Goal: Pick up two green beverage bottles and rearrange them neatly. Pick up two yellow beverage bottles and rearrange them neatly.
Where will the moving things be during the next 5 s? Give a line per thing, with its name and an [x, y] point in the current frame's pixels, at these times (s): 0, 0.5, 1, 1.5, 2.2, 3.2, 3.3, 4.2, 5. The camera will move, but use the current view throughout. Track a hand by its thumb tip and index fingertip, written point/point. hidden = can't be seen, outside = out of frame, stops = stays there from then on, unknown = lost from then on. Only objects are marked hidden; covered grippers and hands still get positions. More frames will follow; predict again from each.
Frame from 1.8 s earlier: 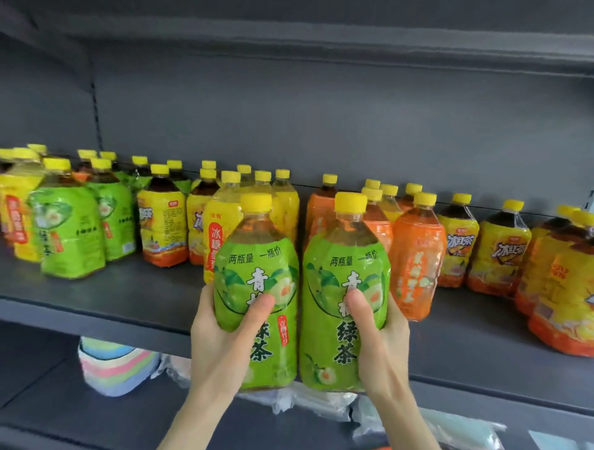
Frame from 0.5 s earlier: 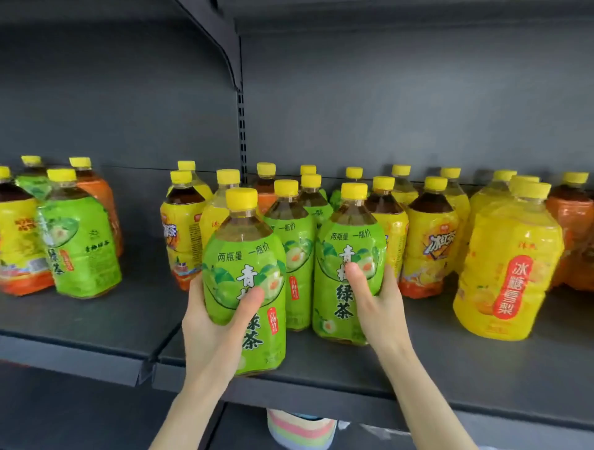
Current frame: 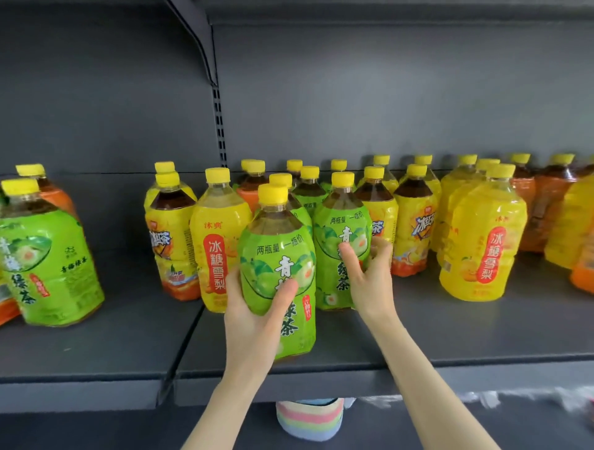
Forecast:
green plum tea bottle: [277, 278] [293, 272] [310, 266] [309, 265] [314, 260] [315, 261] stops
yellow-label iced tea bottle: [377, 218] [377, 218] [377, 218] [377, 218] [373, 225] [411, 247] [419, 259] [409, 255] [409, 257]
yellow-label iced tea bottle: [411, 223] [411, 223] [411, 223] [411, 223] [411, 223] [411, 223] [411, 223] [420, 220] [427, 232]
left hand: [295, 278]/[256, 248] [277, 274]/[262, 248] [291, 271]/[273, 242] [304, 261]/[271, 237] [324, 236]/[279, 217] [329, 237]/[277, 218] [329, 239]/[280, 221] [424, 248]/[371, 229] [425, 246]/[374, 232]
right hand: [339, 245]/[360, 238] [350, 249]/[365, 241] [323, 279]/[333, 255] [361, 260]/[360, 251] [371, 201]/[387, 182] [413, 214]/[421, 189] [428, 215]/[422, 194] [449, 202]/[455, 192] [431, 219]/[447, 202]

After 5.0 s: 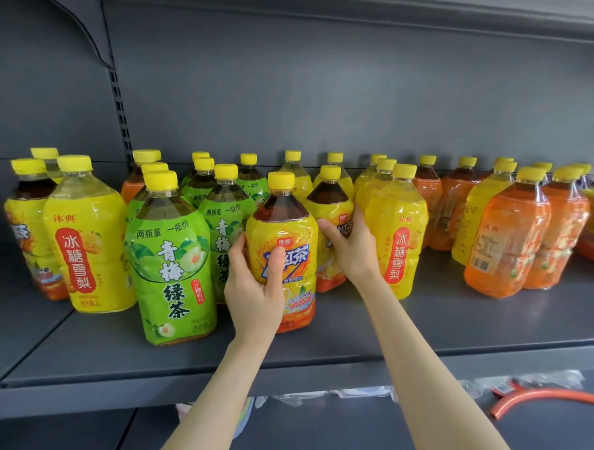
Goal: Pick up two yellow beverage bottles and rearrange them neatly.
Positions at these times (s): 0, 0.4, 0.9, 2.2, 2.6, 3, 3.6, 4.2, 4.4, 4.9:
yellow-label iced tea bottle: [282, 254] [278, 266] [280, 276] outside outside outside outside outside outside outside
yellow-label iced tea bottle: [329, 230] [353, 261] [365, 278] outside outside outside outside outside outside outside
left hand: [277, 243]/[250, 229] [271, 255]/[251, 238] [290, 281]/[271, 259] outside outside outside outside outside outside outside
right hand: [320, 217]/[343, 200] [337, 247]/[381, 223] [371, 263]/[368, 251] outside outside outside outside outside outside outside

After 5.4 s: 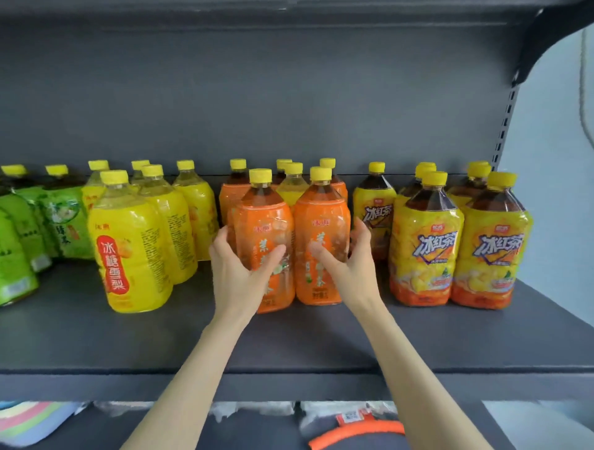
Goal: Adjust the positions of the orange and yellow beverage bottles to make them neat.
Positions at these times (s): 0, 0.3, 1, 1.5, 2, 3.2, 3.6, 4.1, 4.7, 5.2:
orange jasmine tea bottle: [262, 243] [252, 242] [235, 226] stops
orange jasmine tea bottle: [321, 238] [333, 237] [342, 231] [342, 231] [314, 228] [304, 233] stops
yellow pear drink bottle: [292, 195] [292, 195] [292, 195] [292, 229] [252, 254] [40, 314] outside outside outside outside
left hand: [283, 245]/[231, 224] [273, 246]/[230, 222] [299, 174]/[274, 155] [303, 178]/[284, 171] [249, 195]/[244, 188] outside/[19, 290] outside outside outside outside
right hand: [308, 244]/[349, 217] [310, 246]/[350, 224] [323, 238]/[363, 217] [329, 239]/[363, 220] [296, 237]/[335, 218] outside/[59, 291] outside outside outside outside

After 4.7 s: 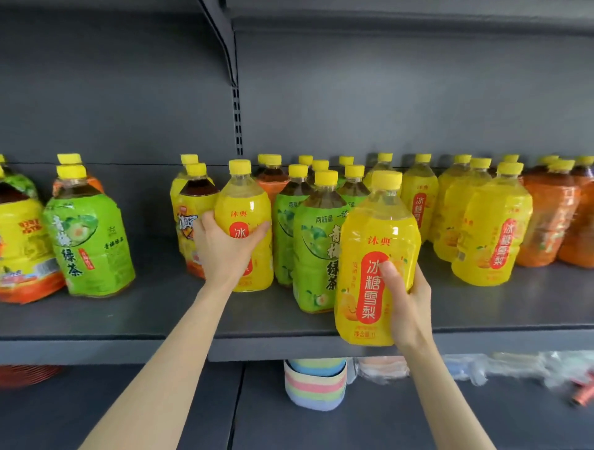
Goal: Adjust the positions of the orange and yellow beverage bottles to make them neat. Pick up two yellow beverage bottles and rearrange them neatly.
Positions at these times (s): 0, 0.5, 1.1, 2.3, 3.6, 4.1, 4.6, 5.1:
yellow pear drink bottle: [377, 262] [383, 266] [546, 269] [502, 239] [503, 230] stops
yellow pear drink bottle: [244, 228] [253, 262] [481, 264] [420, 217] [409, 216] stops
left hand: [267, 220]/[220, 210] [277, 259]/[224, 222] [534, 262]/[441, 222] [443, 209]/[387, 195] [421, 216]/[378, 205] [457, 234]/[454, 235] [306, 282]/[313, 286] [174, 270]/[180, 271]
right hand: [383, 264]/[377, 251] [386, 271]/[384, 256] [589, 266]/[552, 260] [538, 231]/[508, 226] [529, 231]/[527, 213] [529, 240]/[525, 235] [372, 266]/[368, 266] [244, 254]/[236, 257]

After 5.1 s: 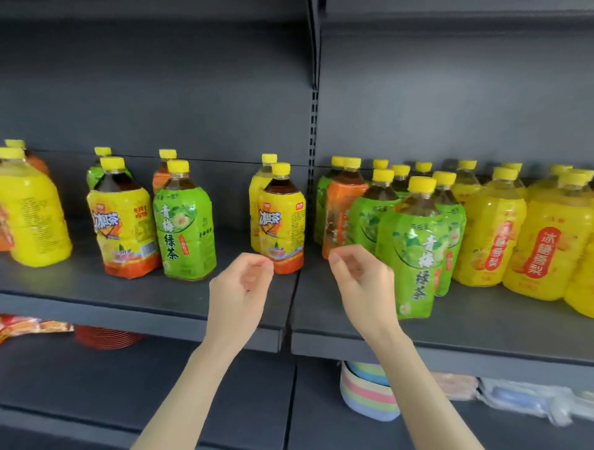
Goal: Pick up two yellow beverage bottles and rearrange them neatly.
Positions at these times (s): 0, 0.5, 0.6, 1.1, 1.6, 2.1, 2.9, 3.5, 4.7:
yellow-label iced tea bottle: [281, 220] [282, 220] [281, 220] [242, 232] [207, 238] [203, 242] outside outside outside
yellow-label iced tea bottle: [123, 220] [123, 220] [123, 220] [123, 220] [122, 222] [118, 231] [344, 395] outside outside
left hand: [270, 263]/[275, 265] [249, 229]/[244, 221] [248, 232]/[243, 222] [151, 239]/[120, 227] [139, 234]/[113, 216] [109, 243]/[118, 234] [338, 431]/[339, 373] outside outside
right hand: [334, 254]/[328, 257] [263, 213]/[297, 200] [263, 216]/[291, 206] [221, 229]/[250, 216] [189, 235]/[214, 233] [184, 238]/[210, 240] outside unknown

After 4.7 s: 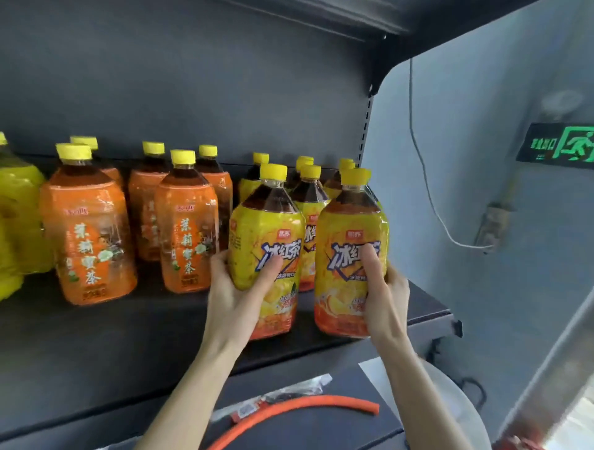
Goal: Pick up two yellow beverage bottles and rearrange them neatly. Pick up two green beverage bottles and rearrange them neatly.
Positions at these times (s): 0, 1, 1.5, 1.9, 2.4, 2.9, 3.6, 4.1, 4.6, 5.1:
yellow-label iced tea bottle: [351, 255] [373, 246] [368, 243] [377, 241] [388, 244] [388, 244] hidden hidden hidden hidden
yellow-label iced tea bottle: [266, 254] [324, 251] [320, 245] [330, 242] [331, 246] [331, 246] hidden hidden hidden hidden
left hand: [279, 263]/[250, 248] [344, 265]/[288, 246] [342, 256]/[288, 241] [349, 257]/[294, 240] [331, 269]/[319, 261] outside/[74, 430] unknown
right hand: [363, 250]/[347, 261] [390, 242]/[377, 239] [386, 240]/[372, 238] [396, 242]/[378, 235] [402, 251]/[402, 233] [235, 335]/[223, 336] unknown

